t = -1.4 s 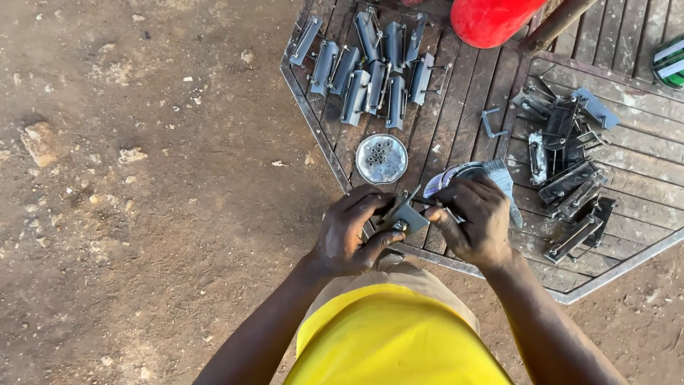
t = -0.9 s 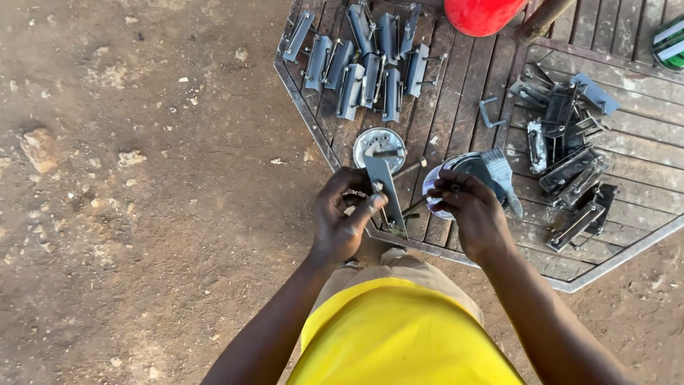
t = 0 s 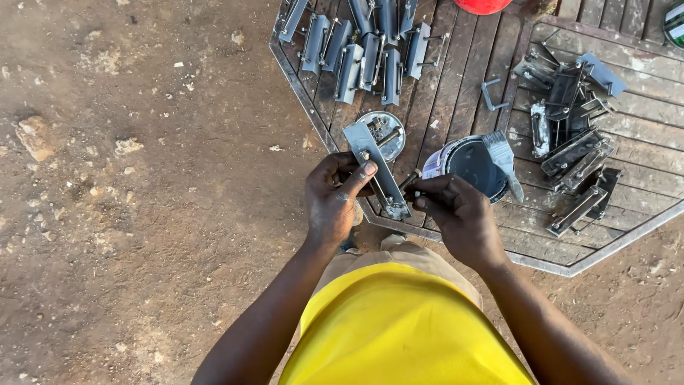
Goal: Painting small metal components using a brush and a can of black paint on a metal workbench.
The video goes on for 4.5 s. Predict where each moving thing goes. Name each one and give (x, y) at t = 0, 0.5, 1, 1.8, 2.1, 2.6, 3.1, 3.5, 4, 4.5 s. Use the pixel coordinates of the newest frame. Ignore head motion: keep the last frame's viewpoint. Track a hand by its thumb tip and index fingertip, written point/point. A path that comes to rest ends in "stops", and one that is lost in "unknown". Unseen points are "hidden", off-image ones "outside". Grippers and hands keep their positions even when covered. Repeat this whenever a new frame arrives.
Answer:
grey metal bracket with bolts: (376, 170) (389, 170) (401, 169) (418, 157) (425, 146) (437, 132) (445, 123) (456, 125) (469, 131) (464, 121)
left hand: (375, 164)/(366, 162) (388, 163)/(381, 161) (399, 156)/(390, 157) (418, 145)/(412, 145) (424, 135)/(416, 136) (426, 129)/(422, 129) (441, 119)/(433, 119) (446, 124)/(439, 122) (464, 123)/(458, 123) (466, 114)/(453, 117)
right hand: (418, 202)/(417, 181) (432, 202)/(427, 187) (436, 205)/(434, 192) (462, 180)/(453, 179) (472, 167)/(460, 171) (496, 142)/(491, 164) (613, 128)/(522, 109) (511, 145)/(502, 127) (517, 155)/(509, 147) (501, 128)/(501, 161)

